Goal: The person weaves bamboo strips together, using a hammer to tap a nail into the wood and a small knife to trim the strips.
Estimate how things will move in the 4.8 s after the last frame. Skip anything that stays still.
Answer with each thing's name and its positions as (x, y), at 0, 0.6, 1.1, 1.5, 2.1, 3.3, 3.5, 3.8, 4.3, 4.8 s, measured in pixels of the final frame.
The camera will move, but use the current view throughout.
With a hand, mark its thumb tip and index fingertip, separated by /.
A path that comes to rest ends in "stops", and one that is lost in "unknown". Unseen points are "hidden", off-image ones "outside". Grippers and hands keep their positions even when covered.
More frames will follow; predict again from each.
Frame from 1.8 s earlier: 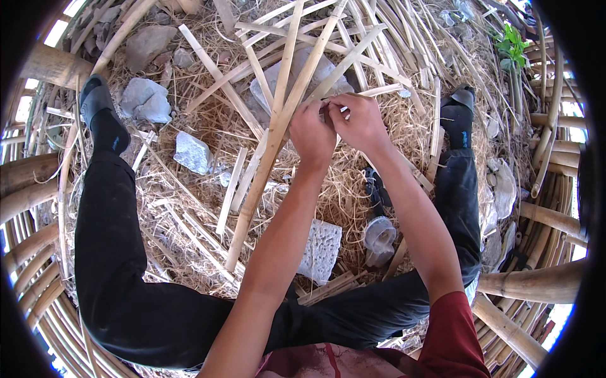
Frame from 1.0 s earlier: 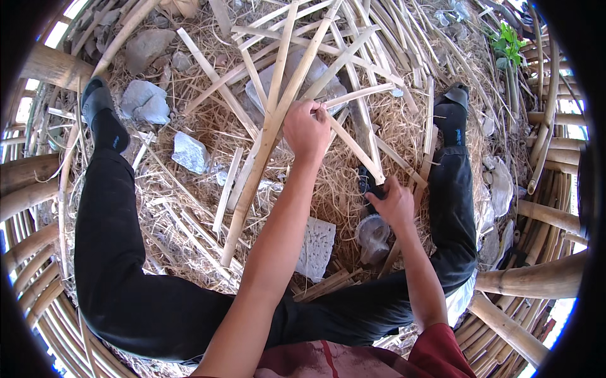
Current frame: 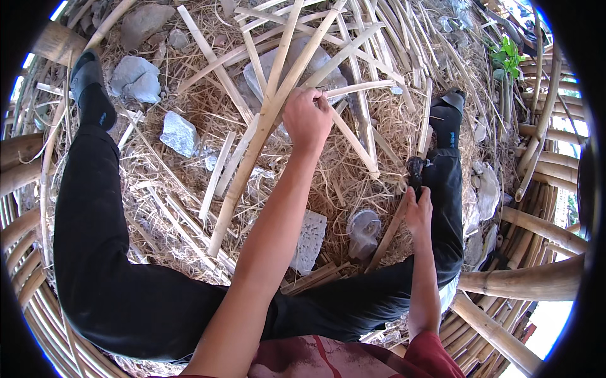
black claw hammer: (416, 178) (426, 143) (357, 90) (340, 98) (376, 98) (345, 99) (377, 78) (383, 77) (348, 100) (355, 92)
left hand: (323, 96)/(318, 99) (322, 97)/(320, 97) (324, 98)/(321, 96) (322, 98)/(320, 97) (328, 101)/(319, 96) (324, 138)/(329, 110) (324, 138)/(330, 110) (323, 135)/(329, 109) (323, 138)/(329, 108) (321, 139)/(328, 108)
right hand: (409, 188)/(415, 190) (411, 144)/(409, 149) (354, 105)/(361, 111) (349, 107)/(356, 110) (372, 111)/(377, 125) (350, 108)/(360, 114) (366, 101)/(372, 109) (370, 98)/(376, 106) (355, 114)/(363, 114) (356, 107)/(364, 108)

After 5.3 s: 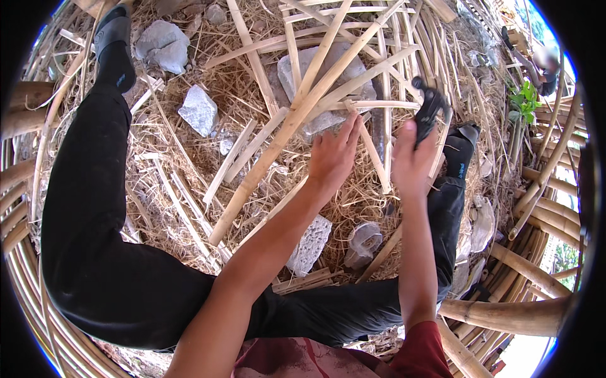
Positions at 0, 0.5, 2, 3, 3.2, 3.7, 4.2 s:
black claw hammer: (427, 112) (387, 106) (376, 138) (353, 142) (353, 153) (386, 119) (384, 94)
fan-shaped bamboo strip frame: (323, 84) (323, 84) (328, 72) (328, 69) (324, 68) (323, 70) (321, 73)
left hand: (343, 146)/(356, 118) (340, 146)/(352, 119) (314, 116)/(281, 111) (314, 99)/(286, 101) (311, 95)/(284, 97) (317, 97)/(289, 95) (317, 99)/(292, 98)
right hand: (397, 122)/(400, 121) (382, 123)/(387, 121) (366, 150)/(374, 155) (339, 149)/(339, 145) (341, 159)/(340, 158) (375, 131)/(379, 135) (378, 103)/(383, 106)

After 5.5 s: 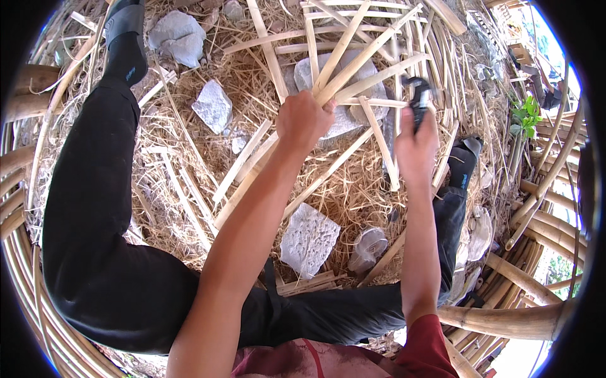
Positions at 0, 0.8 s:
black claw hammer: (419, 102) (444, 109)

